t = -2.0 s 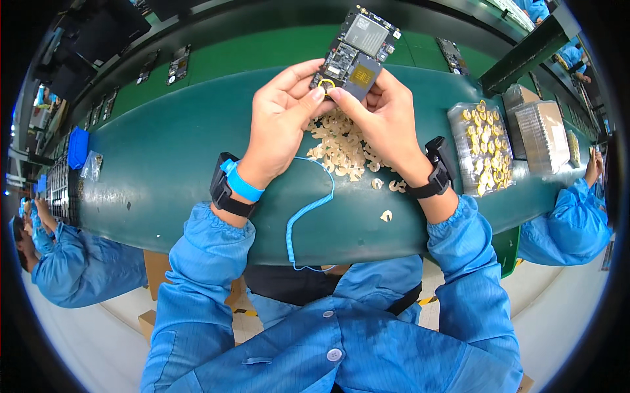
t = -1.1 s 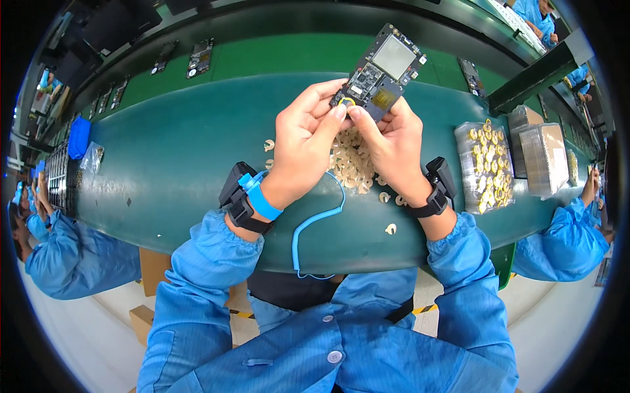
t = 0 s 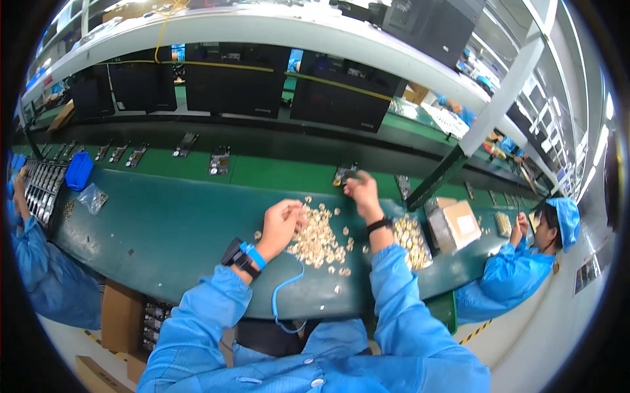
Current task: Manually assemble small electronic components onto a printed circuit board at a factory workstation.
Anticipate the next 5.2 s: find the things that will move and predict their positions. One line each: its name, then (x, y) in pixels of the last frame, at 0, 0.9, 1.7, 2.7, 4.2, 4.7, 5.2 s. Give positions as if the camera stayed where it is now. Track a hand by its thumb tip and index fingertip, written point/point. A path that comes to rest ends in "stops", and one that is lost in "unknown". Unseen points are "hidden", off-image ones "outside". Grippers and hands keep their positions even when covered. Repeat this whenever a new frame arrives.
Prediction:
black circuit board with metal shield: (345, 175) (395, 182) stops
black circuit board with metal shield: (185, 144) (185, 144) (185, 144) (185, 144) (185, 144) (185, 144) (240, 148)
yellow-rimmed coin cell: hidden (395, 220) (331, 200) (300, 209) (299, 210) (300, 209) (305, 206)
left hand: (297, 212)/(301, 204) (293, 201)/(299, 199) (306, 200)/(308, 194) (296, 206)/(298, 204) (295, 209)/(299, 209) (297, 213)/(299, 210) (226, 157)/(214, 154)
right hand: (349, 181)/(355, 172) (399, 223)/(402, 219) (336, 196)/(330, 196) (305, 215)/(304, 214) (309, 217)/(308, 209) (303, 215)/(304, 216) (308, 211)/(312, 211)

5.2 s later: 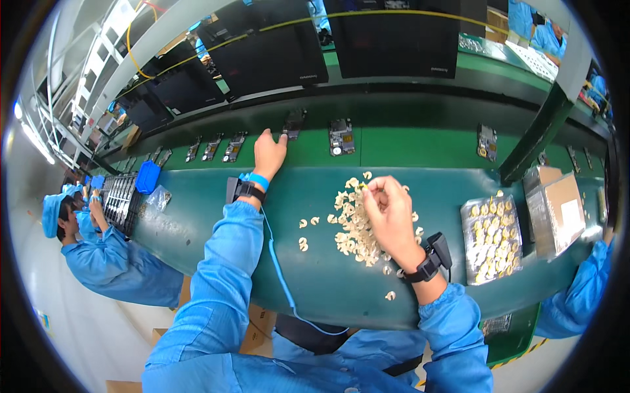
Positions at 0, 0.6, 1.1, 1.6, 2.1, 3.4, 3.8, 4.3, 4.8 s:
black circuit board with metal shield: (293, 124) (306, 119) (372, 162) (389, 166) (394, 174) (392, 172) (390, 172) (387, 165) (384, 175)
yellow-rimmed coin cell: (362, 187) (359, 194) (362, 189) (365, 191) (355, 200) (348, 198) (346, 198) (347, 192) (346, 198)
left hand: (285, 135)/(273, 134) (282, 127)/(286, 121) (338, 182)/(342, 168) (343, 187)/(353, 177) (345, 196)/(357, 188) (341, 196)/(351, 185) (341, 195)/(349, 185) (336, 189)/(348, 177) (340, 196)/(349, 185)
right hand: (367, 193)/(372, 192) (362, 198)/(366, 197) (364, 193)/(365, 193) (370, 194)/(370, 190) (361, 203)/(363, 200) (356, 208)/(354, 202) (356, 206)/(353, 202) (362, 203)/(355, 191) (358, 211)/(353, 198)

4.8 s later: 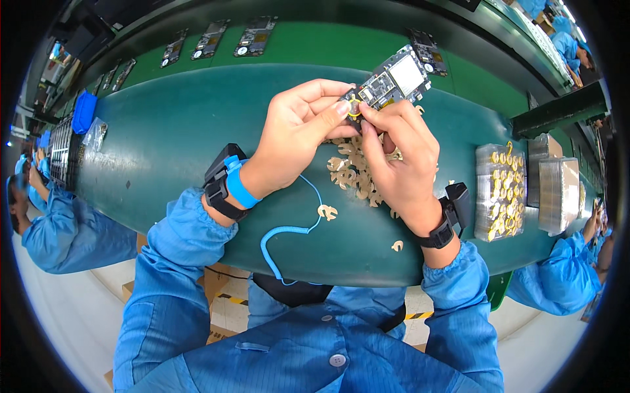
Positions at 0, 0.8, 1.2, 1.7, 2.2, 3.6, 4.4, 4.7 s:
black circuit board with metal shield: (387, 86) (387, 84) (390, 85) (391, 83) (392, 62) (434, 72) (471, 76) (471, 76)
left hand: (344, 104)/(356, 91) (340, 104)/(352, 94) (344, 107)/(354, 93) (337, 106)/(347, 93) (335, 111)/(343, 96) (264, 267)/(263, 264) (271, 262)/(271, 261) (268, 271)/(269, 271)
right hand: (368, 128)/(367, 109) (365, 136)/(361, 113) (363, 136)/(361, 113) (379, 130)/(379, 118) (372, 124)/(386, 97) (434, 72)/(429, 65) (425, 276)/(418, 267) (446, 292)/(438, 283)

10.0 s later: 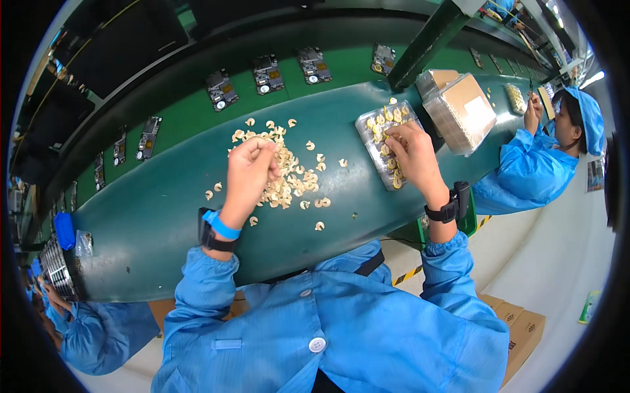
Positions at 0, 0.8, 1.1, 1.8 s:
yellow-rimmed coin cell: (387, 137) (236, 273) (165, 266) (235, 114)
left hand: (273, 145)/(277, 152) (232, 304)/(226, 285) (173, 276)/(176, 257) (233, 115)/(241, 116)
right hand: (392, 142)/(392, 136) (245, 274)/(238, 259) (178, 269)/(168, 255) (243, 115)/(241, 114)

